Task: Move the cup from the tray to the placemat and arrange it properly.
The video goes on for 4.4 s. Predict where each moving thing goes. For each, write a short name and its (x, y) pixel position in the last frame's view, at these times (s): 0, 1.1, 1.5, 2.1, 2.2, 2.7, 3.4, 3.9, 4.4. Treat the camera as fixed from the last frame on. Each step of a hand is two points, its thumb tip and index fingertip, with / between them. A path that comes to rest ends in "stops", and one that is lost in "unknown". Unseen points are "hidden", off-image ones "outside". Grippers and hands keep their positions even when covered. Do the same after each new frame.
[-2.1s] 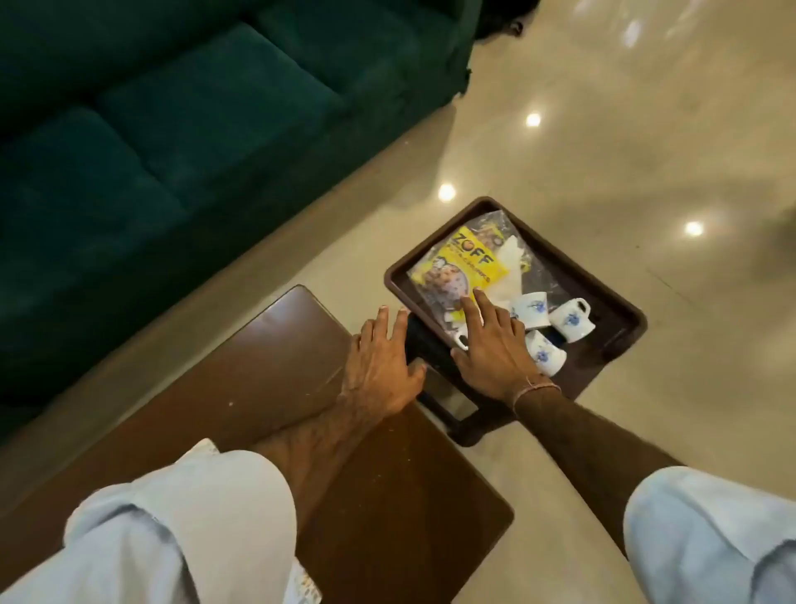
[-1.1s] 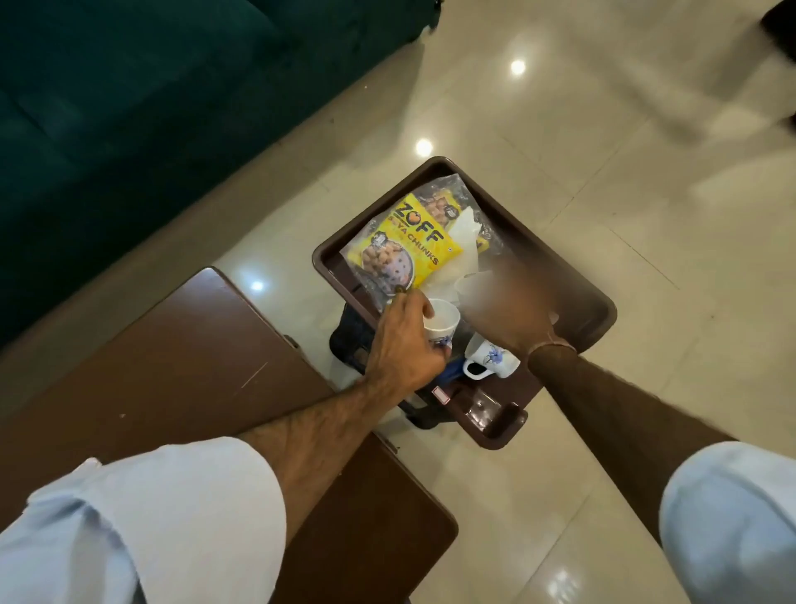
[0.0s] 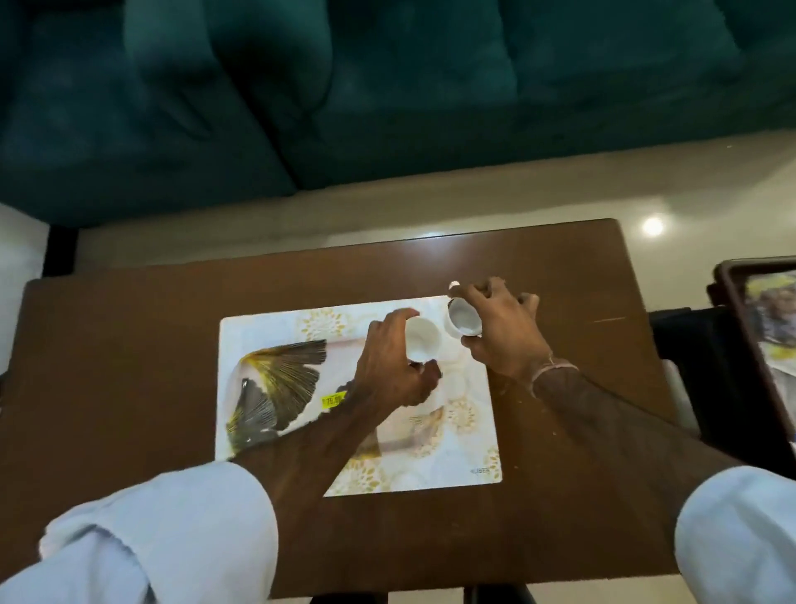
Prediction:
white cup with blue print: (420, 339) (322, 418) (316, 418) stops
white cup with blue print: (464, 316) (313, 377) stops
white cup with blue print: outside outside outside outside outside outside outside (770, 378) (482, 335)
white cup with blue print: outside outside outside outside outside outside outside outside (533, 357)
left hand: (433, 360)/(416, 317) (330, 445)/(307, 397) (325, 449)/(298, 397) (411, 359)/(403, 321) (461, 353)/(454, 312) (735, 391)/(734, 348) outside (788, 406)/(784, 357) (466, 358)/(497, 319)
right hand: (464, 342)/(451, 290) (339, 401)/(300, 361) (338, 407)/(294, 354) (461, 345)/(471, 304) (510, 342)/(525, 303) (770, 378)/outside outside outside (513, 381)/(534, 334)

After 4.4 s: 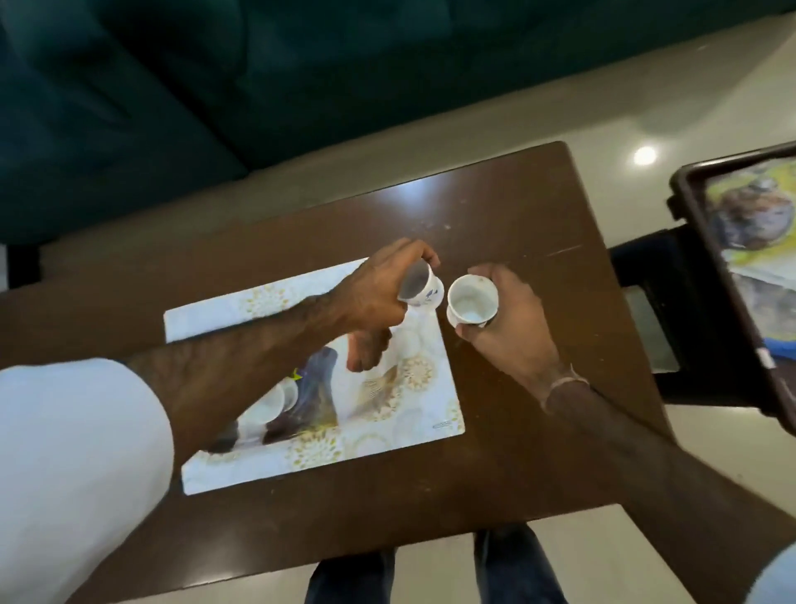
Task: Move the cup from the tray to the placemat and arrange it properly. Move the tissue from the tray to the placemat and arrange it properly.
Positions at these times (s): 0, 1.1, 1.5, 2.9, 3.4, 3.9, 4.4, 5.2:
white cup with blue print: (420, 285) (332, 333) (307, 339) stops
white cup with blue print: (473, 300) (322, 384) (314, 383) (301, 389) stops
left hand: (406, 312)/(432, 266) (317, 325)/(309, 298) (301, 321)/(331, 318) (291, 331)/(294, 322) (289, 331)/(293, 323) (330, 309)/(328, 285) (566, 267)/(569, 229) outside
right hand: (455, 328)/(472, 276) (335, 388)/(353, 365) (329, 388)/(344, 368) (331, 370)/(335, 360) (341, 390)/(340, 378) (352, 356)/(364, 329) (605, 256)/(620, 232) outside

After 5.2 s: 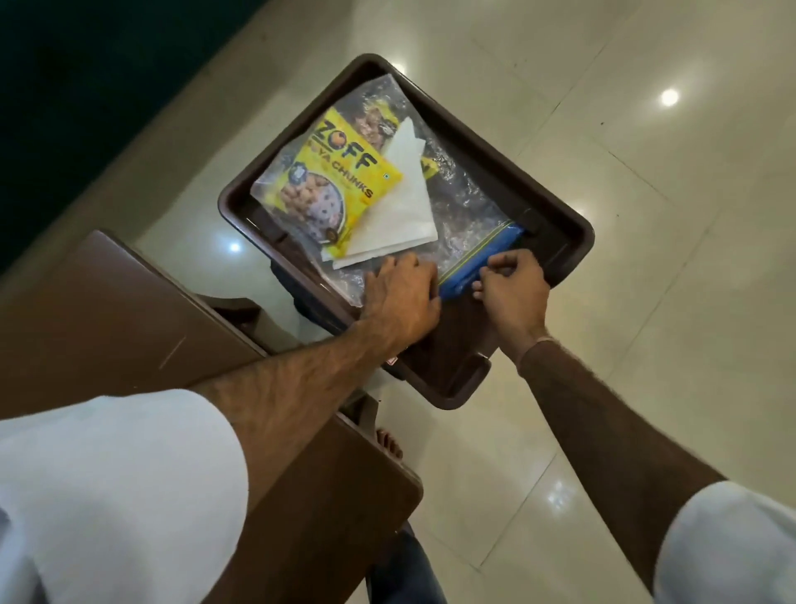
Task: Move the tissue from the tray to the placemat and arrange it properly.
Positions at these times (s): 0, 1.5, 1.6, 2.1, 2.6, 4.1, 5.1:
folded white tissue: (398, 209) (459, 228) (485, 266) (403, 345) (162, 572) outside outside
clear zip bag with blue seal: (388, 199) (391, 186) (395, 189) (406, 188) stops
left hand: (443, 299)/(433, 285) (430, 220)/(419, 226) (441, 229)/(426, 238) (360, 385)/(343, 354) outside outside outside
right hand: (489, 279)/(488, 267) (438, 224)/(436, 214) (480, 254)/(475, 241) (392, 342)/(401, 292) (107, 598)/(89, 574) outside outside

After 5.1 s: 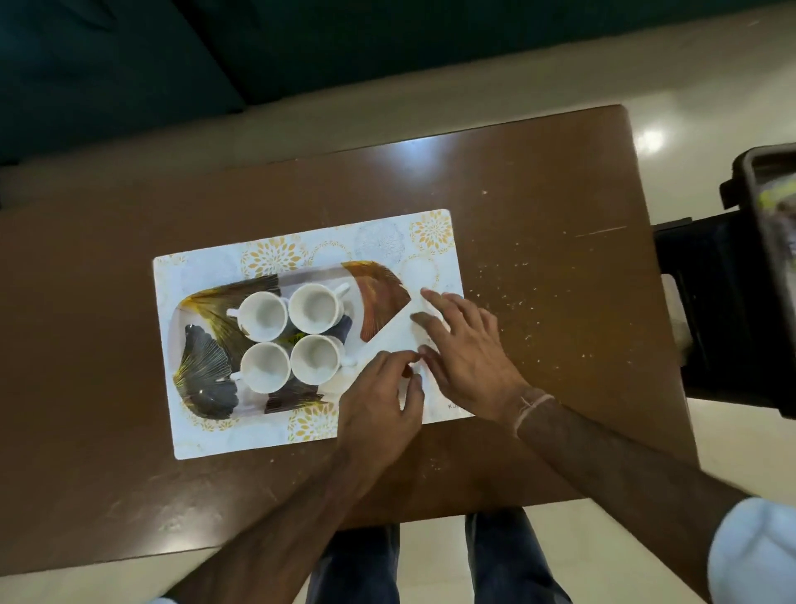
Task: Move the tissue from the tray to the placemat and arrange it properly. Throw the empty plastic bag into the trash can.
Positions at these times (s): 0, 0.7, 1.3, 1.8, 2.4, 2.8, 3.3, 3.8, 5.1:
clear zip bag with blue seal: (779, 230) (779, 230) outside (784, 260) (726, 217) (725, 192) (748, 162) outside hidden
left hand: (421, 375)/(416, 359) (745, 274)/(747, 247) outside outside outside outside/(715, 159) outside unknown
right hand: (425, 350)/(418, 320) (782, 284)/(791, 264) outside outside outside outside outside unknown

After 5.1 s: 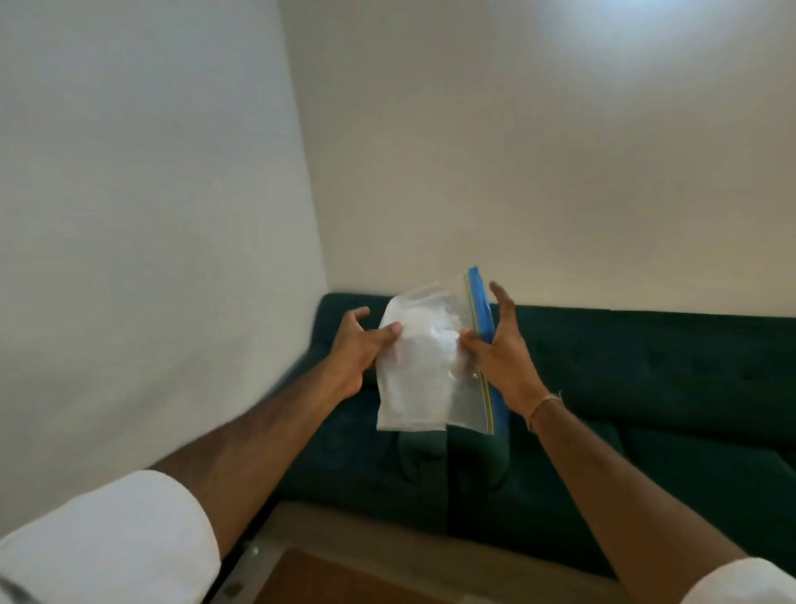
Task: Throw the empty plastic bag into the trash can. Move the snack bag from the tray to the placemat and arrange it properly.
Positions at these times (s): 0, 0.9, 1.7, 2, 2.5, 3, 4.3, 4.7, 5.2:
clear zip bag with blue seal: (434, 357) (132, 546) outside outside outside outside hidden hidden hidden
left hand: (403, 326)/(376, 311) (121, 545)/(122, 542) outside outside (160, 597)/(159, 576) (160, 459)/(158, 437) (419, 348)/(411, 301) (608, 483)/(598, 420) outside
right hand: (464, 332)/(485, 287) (159, 526)/(166, 522) outside outside (162, 589)/(175, 570) (174, 446)/(193, 428) (456, 339)/(481, 310) (673, 493)/(703, 463) outside

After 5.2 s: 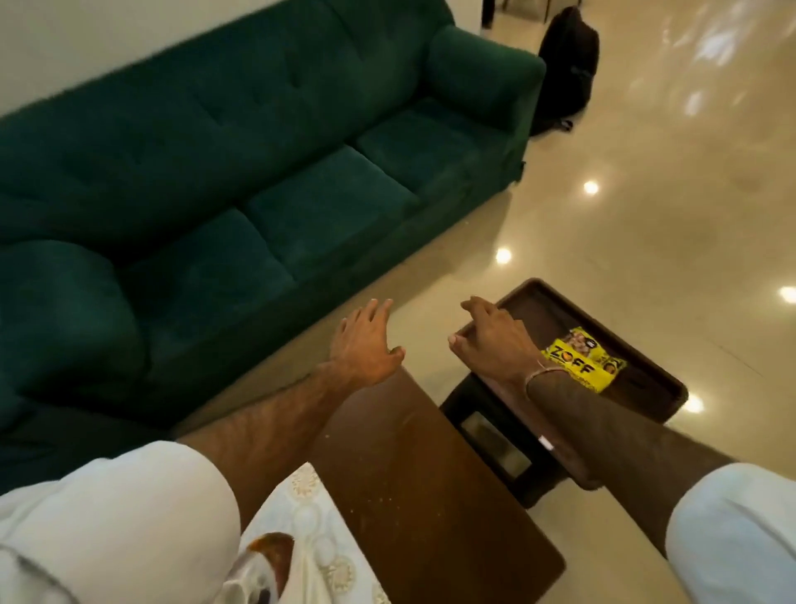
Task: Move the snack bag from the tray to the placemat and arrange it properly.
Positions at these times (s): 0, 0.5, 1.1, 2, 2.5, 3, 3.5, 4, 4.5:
yellow ZOFF snack packet: (576, 366) (576, 366) (582, 375) (439, 392) (288, 519) (236, 553) (267, 589) (285, 591) (282, 598)
yellow ZOFF snack packet: (588, 346) (588, 346) (600, 347) (379, 378) (172, 547) outside outside outside outside
left hand: (404, 347)/(386, 296) (531, 375)/(520, 350) (589, 359)/(580, 350) (375, 374)/(376, 374) (180, 569)/(169, 537) outside outside outside outside
right hand: (449, 335)/(463, 302) (572, 377)/(596, 360) (578, 381)/(605, 390) (443, 400)/(442, 380) (308, 512)/(308, 495) (258, 532)/(252, 527) (275, 567)/(280, 571) (286, 579)/(295, 558) (276, 600)/(273, 555)

